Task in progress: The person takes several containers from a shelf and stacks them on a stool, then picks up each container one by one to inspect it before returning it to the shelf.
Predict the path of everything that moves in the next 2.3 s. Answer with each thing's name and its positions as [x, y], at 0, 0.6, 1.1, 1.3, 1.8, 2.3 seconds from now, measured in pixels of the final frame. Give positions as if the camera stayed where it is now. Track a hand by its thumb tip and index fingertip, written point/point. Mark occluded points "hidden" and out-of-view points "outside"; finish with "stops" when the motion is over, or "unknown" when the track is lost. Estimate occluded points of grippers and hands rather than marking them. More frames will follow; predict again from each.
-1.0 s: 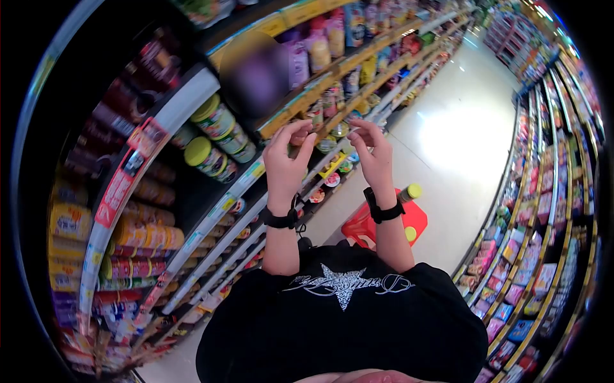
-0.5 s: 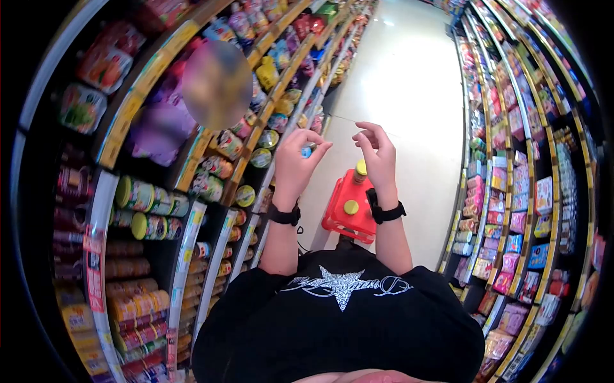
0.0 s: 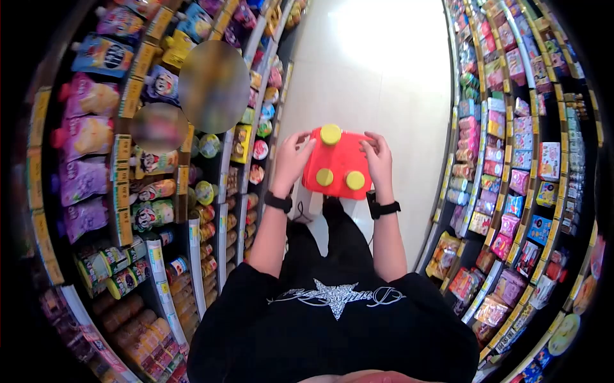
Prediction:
yellow-lidded snack container: [331, 135] [330, 135] [330, 136] [319, 127] [133, 186] [103, 310]
left hand: [312, 142]/[307, 133] [323, 154]/[318, 132] [324, 152]/[319, 133] [313, 149]/[304, 126] [151, 247]/[112, 220] [120, 318]/[101, 322]
right hand: [364, 142]/[366, 134] [333, 149]/[342, 135] [335, 147]/[339, 135] [327, 142]/[332, 125] [144, 224]/[127, 179] [114, 319]/[95, 306]

